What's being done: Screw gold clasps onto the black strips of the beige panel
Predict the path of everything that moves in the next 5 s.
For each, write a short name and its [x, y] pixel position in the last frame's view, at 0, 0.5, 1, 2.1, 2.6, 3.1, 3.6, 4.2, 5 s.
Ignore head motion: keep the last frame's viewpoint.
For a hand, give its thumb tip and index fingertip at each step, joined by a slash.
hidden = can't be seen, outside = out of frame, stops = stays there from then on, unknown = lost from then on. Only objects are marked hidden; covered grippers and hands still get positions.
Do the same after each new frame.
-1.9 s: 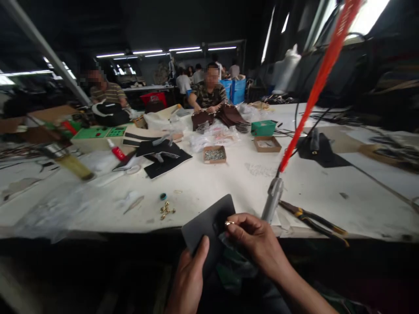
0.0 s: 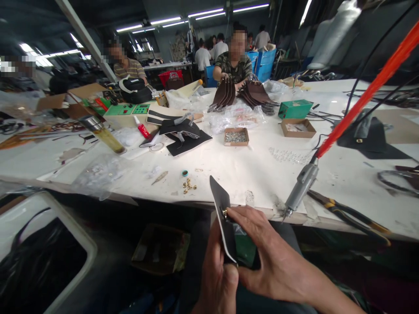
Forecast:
beige panel with black strips: [223, 222] [228, 233] [247, 257] [240, 233] [241, 239] [243, 238] [237, 222] [241, 206] [241, 201]
gold clasp: [225, 213] [232, 233] [241, 240] hidden hidden hidden hidden hidden hidden
left hand: [231, 262]/[223, 215] [222, 247]/[221, 236] [235, 249]/[241, 238] [234, 200]/[232, 193] [234, 200]/[233, 192] [231, 198]/[227, 174] [231, 199]/[234, 192] stops
right hand: [240, 260]/[227, 213] [250, 258]/[231, 232] [257, 261]/[239, 237] [240, 198]/[243, 203] [238, 197]/[245, 203] [239, 197]/[244, 201] [238, 195]/[240, 197] [321, 165]/[318, 166] [326, 168]/[325, 170]

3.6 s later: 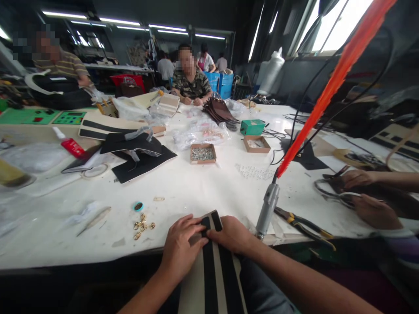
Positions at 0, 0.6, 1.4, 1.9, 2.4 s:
beige panel with black strips: [211, 275] [214, 245] [213, 239] [214, 235] [214, 235]
right hand: [209, 234]/[213, 235] [281, 184]/[279, 185] [284, 185]/[284, 186] [279, 180]/[283, 180] [281, 184]/[284, 183]

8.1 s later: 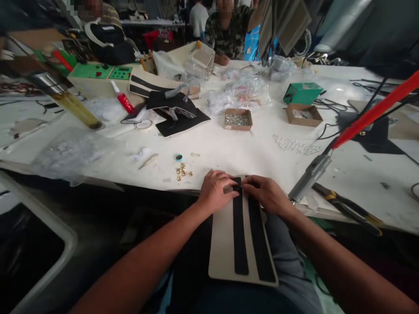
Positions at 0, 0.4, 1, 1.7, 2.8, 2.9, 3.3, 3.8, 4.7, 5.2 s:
gray electric screwdriver: [310, 178] [310, 178] [310, 178] [310, 178] [305, 159] [290, 147] [270, 153] [269, 155] [266, 159] [294, 144]
right hand: [243, 187]/[241, 188] [239, 185]/[238, 189] [237, 187]/[235, 191] [237, 188]/[240, 190] [279, 163]/[282, 161] [258, 157]/[262, 157] [240, 161]/[244, 166] [238, 163]/[243, 170] [231, 168]/[238, 177] [262, 158]/[261, 156]

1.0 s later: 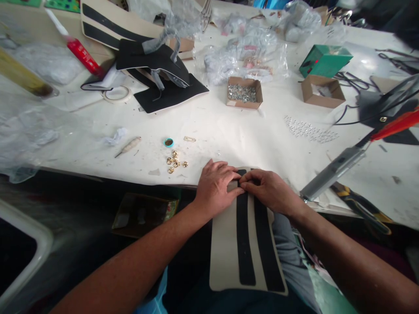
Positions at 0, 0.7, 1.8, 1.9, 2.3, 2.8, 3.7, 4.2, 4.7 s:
gray electric screwdriver: [333, 173] [333, 173] [359, 162] [360, 145] [313, 150] [306, 153] [296, 156] [365, 140] [323, 182]
right hand: [243, 184]/[241, 188] [244, 186]/[247, 189] [318, 165]/[315, 159] [294, 156]/[296, 154] [260, 159]/[264, 165] [255, 160]/[260, 169] [244, 167]/[251, 177] [310, 163]/[294, 154] [315, 198]/[342, 175]

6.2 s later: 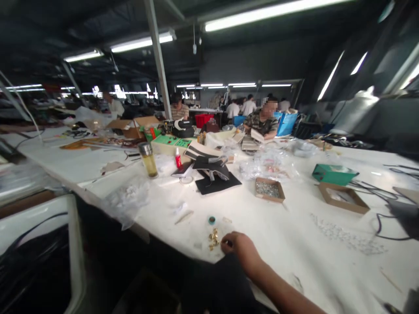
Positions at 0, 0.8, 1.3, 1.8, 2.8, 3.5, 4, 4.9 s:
beige panel with black strips: outside [264, 310] outside outside outside outside outside outside
gold clasp: [222, 243] [291, 311] outside outside hidden hidden hidden hidden
right hand: [225, 243]/[222, 246] outside outside outside [332, 311]/[311, 310] [305, 283]/[301, 292] [297, 279]/[301, 291] [292, 273]/[298, 287]

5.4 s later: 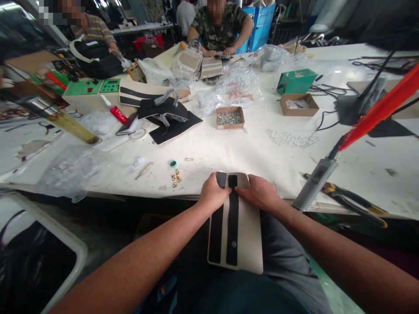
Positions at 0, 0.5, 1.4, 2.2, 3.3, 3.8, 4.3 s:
beige panel with black strips: [234, 223] [239, 229] [236, 202] [237, 199] stops
left hand: [229, 189]/[224, 178] [232, 189]/[235, 188] [229, 184]/[232, 181] stops
right hand: [236, 187]/[242, 186] [237, 185]/[239, 184] [313, 149]/[312, 149] [295, 160]/[292, 161] [273, 144]/[279, 148] [277, 148]/[277, 151] [277, 146]/[276, 149]

